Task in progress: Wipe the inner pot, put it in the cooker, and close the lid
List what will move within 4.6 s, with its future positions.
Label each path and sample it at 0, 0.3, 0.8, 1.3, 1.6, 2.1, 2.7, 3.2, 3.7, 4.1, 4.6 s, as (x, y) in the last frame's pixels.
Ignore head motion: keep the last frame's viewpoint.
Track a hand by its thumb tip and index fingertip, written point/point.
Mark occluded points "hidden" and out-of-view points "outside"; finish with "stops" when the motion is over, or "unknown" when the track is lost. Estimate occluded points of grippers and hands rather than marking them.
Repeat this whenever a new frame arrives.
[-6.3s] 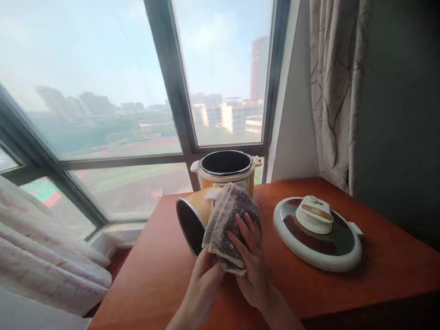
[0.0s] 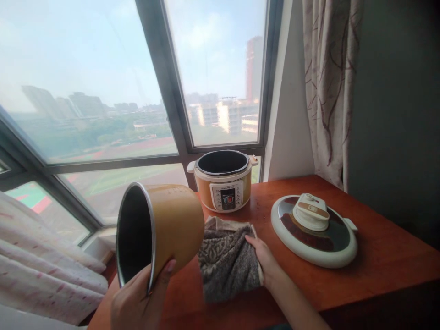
golden inner pot: (160, 235) (166, 232) (165, 228) (164, 227) (164, 226) (165, 223) (168, 218) (196, 143) (217, 134) (221, 140) (222, 152)
gray patterned towel: (229, 258) (232, 265) (233, 266) (232, 268) (234, 267) (235, 261) stops
left hand: (173, 265)/(172, 267) (179, 269)/(180, 267) (180, 264)/(179, 267) (179, 264)/(179, 268) (179, 259)/(178, 264) (179, 256)/(178, 256) (184, 250)/(182, 253) (215, 176)/(203, 185) (229, 160)/(220, 163) (231, 163)/(223, 164) (229, 168)/(221, 169)
right hand: (243, 234)/(234, 235) (251, 236)/(251, 236) (225, 252)/(230, 243) (225, 265)/(220, 268) (209, 259)/(212, 249) (240, 228)/(240, 222) (236, 239)/(233, 237) (220, 237)/(220, 241) (252, 142)/(249, 148) (247, 145)/(246, 142) (245, 152)/(245, 148)

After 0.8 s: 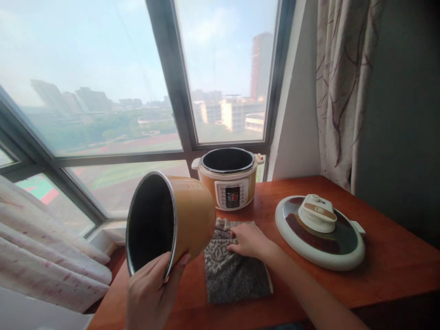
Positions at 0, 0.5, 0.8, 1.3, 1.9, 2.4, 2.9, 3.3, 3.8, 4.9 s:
golden inner pot: (170, 223) (169, 222) (169, 221) (170, 218) (173, 214) (203, 139) (224, 131) (227, 137) (227, 149) (227, 161)
left hand: (186, 260)/(185, 263) (185, 259)/(184, 264) (185, 255)/(183, 259) (185, 252)/(184, 252) (190, 246)/(188, 248) (223, 173)/(210, 182) (236, 157)/(225, 160) (237, 160)/(229, 161) (235, 165)/(227, 166) (236, 169)/(225, 178)
right hand: (229, 249)/(234, 241) (229, 263)/(225, 265) (213, 256)/(216, 246) (244, 226)/(244, 220) (240, 237)/(237, 235) (224, 234)/(224, 238) (259, 139)/(256, 145) (254, 142)/(253, 140) (251, 149)/(251, 145) (248, 161)/(251, 160)

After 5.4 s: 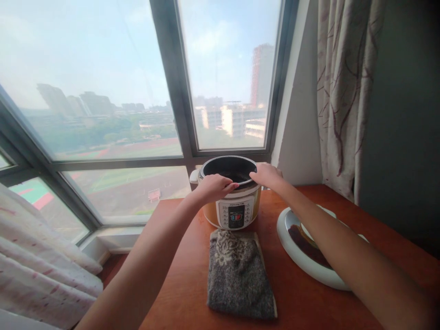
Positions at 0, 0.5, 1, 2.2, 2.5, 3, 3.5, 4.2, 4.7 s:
gold and white cooker body: (232, 201) (233, 206) (234, 206) (231, 205) (230, 207) (229, 210) stops
white and brown cooker lid: (318, 246) (318, 246) (318, 246) (321, 211) (276, 172) (232, 168) (227, 174) stops
left hand: (238, 184)/(229, 193) (239, 190)/(227, 198) (239, 191)/(231, 198) (198, 182)/(196, 172) (197, 182)/(197, 174) (192, 182)/(195, 174) stops
right hand: (253, 174)/(255, 172) (254, 178)/(258, 176) (257, 175)/(259, 174) (319, 185)/(319, 174) (274, 149)/(278, 136) (227, 153)/(230, 139) (218, 158)/(221, 145) (220, 160)/(223, 150) (221, 160)/(224, 153)

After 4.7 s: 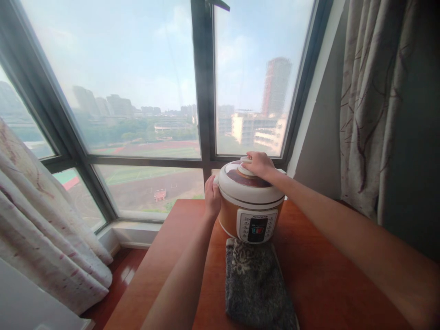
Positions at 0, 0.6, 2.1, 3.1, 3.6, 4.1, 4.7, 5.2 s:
gold and white cooker body: (250, 214) (250, 213) (255, 212) (279, 206) (313, 208) (318, 207) (322, 210) (322, 210)
white and brown cooker lid: (251, 180) (250, 179) (250, 178) (273, 177) (308, 178) stops
left hand: (214, 182)/(215, 175) (214, 182)/(215, 175) (210, 187)/(207, 182) (253, 191)/(246, 182) (289, 194)/(274, 185) (287, 199)/(273, 189) (240, 257)/(238, 243) (241, 255)/(241, 243)
right hand: (243, 165)/(246, 158) (242, 161)/(245, 159) (291, 179)/(294, 172) (307, 185)/(307, 184) (343, 187)/(346, 188) unknown

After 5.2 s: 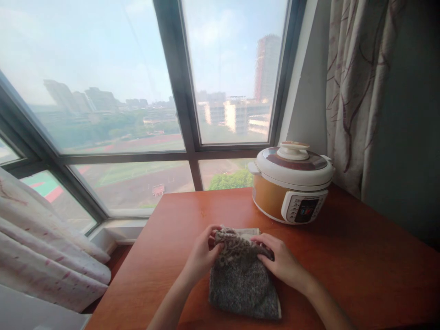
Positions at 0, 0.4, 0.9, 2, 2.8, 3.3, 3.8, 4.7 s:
gray patterned towel: (243, 273) (243, 274) (237, 269) (234, 267) (232, 244) (233, 211) (238, 287) (239, 274)
left hand: (223, 245)/(224, 233) (223, 252)/(220, 251) (211, 259)/(214, 257) (209, 244)/(204, 244) (203, 148)/(197, 135) (189, 215)/(184, 208) unknown
right hand: (261, 255)/(250, 245) (262, 265)/(249, 267) (233, 239)/(229, 238) (242, 243)/(244, 244) (254, 146)/(257, 141) (274, 212)/(274, 201) (272, 304)/(267, 287) (248, 236)/(243, 229)

